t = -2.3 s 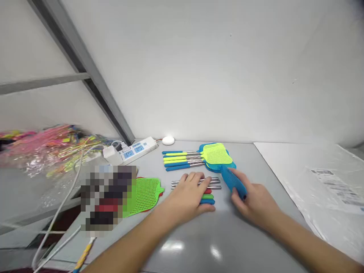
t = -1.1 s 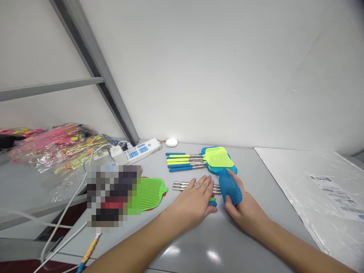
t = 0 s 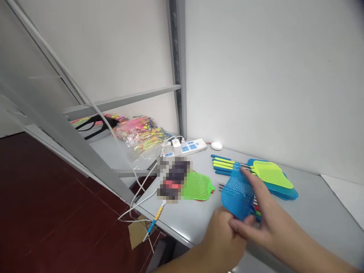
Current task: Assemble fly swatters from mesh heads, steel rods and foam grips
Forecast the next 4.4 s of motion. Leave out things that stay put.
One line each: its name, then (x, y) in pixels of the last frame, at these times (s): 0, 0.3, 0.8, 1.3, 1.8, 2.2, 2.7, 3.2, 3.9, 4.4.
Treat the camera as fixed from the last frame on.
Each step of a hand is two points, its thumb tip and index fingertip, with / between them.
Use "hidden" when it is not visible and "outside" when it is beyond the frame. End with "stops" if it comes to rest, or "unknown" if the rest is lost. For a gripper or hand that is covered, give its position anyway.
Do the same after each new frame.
blue mesh swatter head: (238, 193) (204, 184) (194, 181) stops
blue mesh swatter head: hidden hidden hidden hidden hidden (307, 179) (340, 190) outside outside outside
steel rod: hidden hidden hidden hidden hidden hidden (275, 161) (312, 184) (291, 213) (289, 251)
blue foam grip: hidden hidden hidden hidden hidden (240, 161) (259, 148) (274, 172) (247, 196) (216, 223)
left hand: (252, 218)/(258, 220) (209, 223)/(216, 223) (198, 198)/(206, 187) (222, 190)/(227, 184) (233, 175)/(228, 170) (239, 168)/(236, 156) (231, 158)/(229, 156) (235, 161)/(237, 158) (278, 213)/(262, 211) (282, 251)/(277, 241)
right hand: (237, 212)/(245, 169) (205, 197)/(202, 167) (197, 194)/(192, 177) (240, 173)/(238, 172) (243, 176)/(246, 176) (253, 164)/(255, 168) (272, 158)/(268, 158) (304, 184)/(298, 182) (363, 233)/outside outside/(336, 228)

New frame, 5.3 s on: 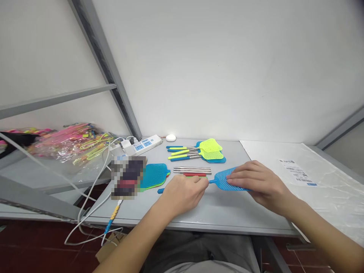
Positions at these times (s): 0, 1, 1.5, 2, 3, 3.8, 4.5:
blue mesh swatter head: (233, 180) (241, 185) (256, 175) (211, 178) (155, 178) (151, 176) (153, 174)
steel rod: (204, 183) (207, 184) (196, 186) (192, 174) (107, 209) (120, 192) (198, 175)
blue foam grip: (162, 191) (168, 189) (174, 204) (185, 226) (128, 225) (145, 202) (217, 176)
left hand: (202, 186)/(201, 189) (209, 186)/(207, 188) (206, 187)/(201, 193) (201, 167)/(203, 161) (109, 191)/(114, 193) (115, 177)/(122, 180) (187, 172)/(190, 173)
right hand: (241, 187)/(228, 184) (245, 182)/(233, 178) (262, 171)/(254, 166) (205, 167)/(195, 164) (156, 194)/(147, 172) (148, 184)/(150, 167) (220, 180)/(216, 181)

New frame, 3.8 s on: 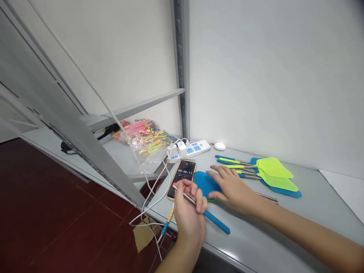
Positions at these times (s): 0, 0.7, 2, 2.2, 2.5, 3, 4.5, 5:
steel rod: (189, 198) (290, 210) hidden hidden hidden hidden (263, 146) (265, 157)
blue foam grip: (217, 222) (327, 225) (302, 209) (293, 206) (295, 201) (298, 205) (299, 230) (261, 223)
left hand: (184, 179)/(191, 185) (263, 198)/(267, 202) (280, 203)/(279, 205) (278, 202)/(272, 201) (284, 199)/(277, 201) (280, 202)/(272, 199) (257, 152)/(257, 163) unknown
right hand: (210, 195)/(207, 174) (328, 233)/(310, 228) (303, 213)/(309, 226) (292, 211)/(300, 220) (300, 205)/(302, 209) (297, 201)/(312, 220) (301, 236)/(293, 234) (264, 226)/(259, 222)

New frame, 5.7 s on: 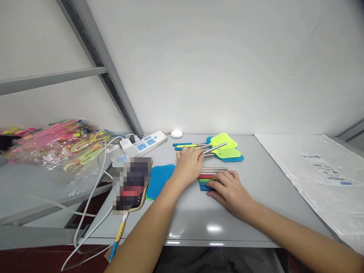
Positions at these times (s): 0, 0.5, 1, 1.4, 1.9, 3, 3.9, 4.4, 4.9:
steel rod: (212, 149) (211, 164) (205, 164) stops
blue foam grip: (209, 191) (212, 190) (213, 191) (216, 185) stops
left hand: (203, 154)/(204, 158) (202, 161)/(201, 166) (206, 162)/(206, 165) (232, 198)/(222, 160) (229, 196)/(216, 164) (224, 192)/(216, 164) (223, 191)/(217, 166) (225, 191)/(215, 166) (227, 186)/(214, 165)
right hand: (209, 191)/(208, 186) (209, 194)/(209, 178) (211, 196)/(214, 172) (223, 186)/(229, 158) (220, 193)/(228, 163) (222, 202)/(228, 178) (214, 203)/(222, 176) (220, 166)/(222, 155) (201, 147)/(199, 148)

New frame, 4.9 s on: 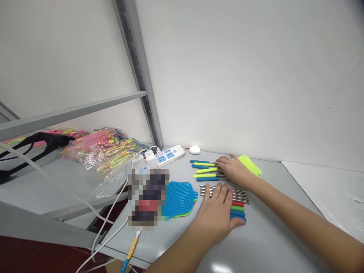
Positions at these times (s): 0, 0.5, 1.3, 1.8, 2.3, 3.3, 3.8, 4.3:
neon yellow mesh swatter head: (249, 165) (325, 197) outside (347, 244) (267, 153) (285, 187) (280, 195) (282, 194)
steel rod with neon yellow grip: (216, 169) (257, 183) (301, 265) outside (217, 184) (233, 178) (226, 181) (223, 178)
left hand: (251, 221)/(234, 190) (247, 215)/(234, 185) (296, 270)/(273, 256) outside (220, 190)/(208, 198) (243, 185)/(237, 182) (246, 186)/(249, 190) (245, 183)/(246, 186)
right hand: (220, 167)/(217, 168) (262, 180)/(260, 179) (298, 261)/outside (277, 265)/outside (225, 180)/(225, 179) (287, 172)/(273, 173) (282, 184)/(269, 183) (300, 202)/(278, 179)

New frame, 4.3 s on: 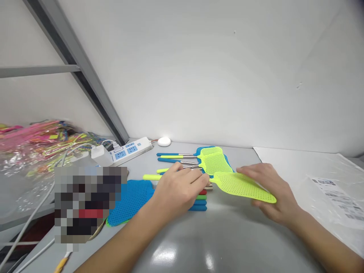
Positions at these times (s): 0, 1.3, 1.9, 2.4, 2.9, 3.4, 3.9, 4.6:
neon yellow mesh swatter head: (243, 187) (244, 185) (246, 178) (256, 170) (247, 178) (265, 187) (253, 178) (267, 158)
steel rod with neon yellow grip: (171, 178) (170, 189) (174, 191) (190, 174) (175, 186) (173, 185) (173, 185) (161, 174)
left hand: (202, 180)/(205, 183) (203, 189)/(208, 190) (208, 188)/(208, 190) (206, 180)/(193, 182) (216, 189)/(207, 190) (215, 186)/(210, 191) (211, 184)/(214, 186) (200, 168)/(193, 172)
right hand: (256, 197)/(237, 172) (246, 175)/(235, 176) (250, 181)/(240, 177) (257, 171)/(251, 173) (249, 179)/(243, 183) (263, 180)/(250, 179) (260, 170)/(250, 173) (276, 150)/(276, 157)

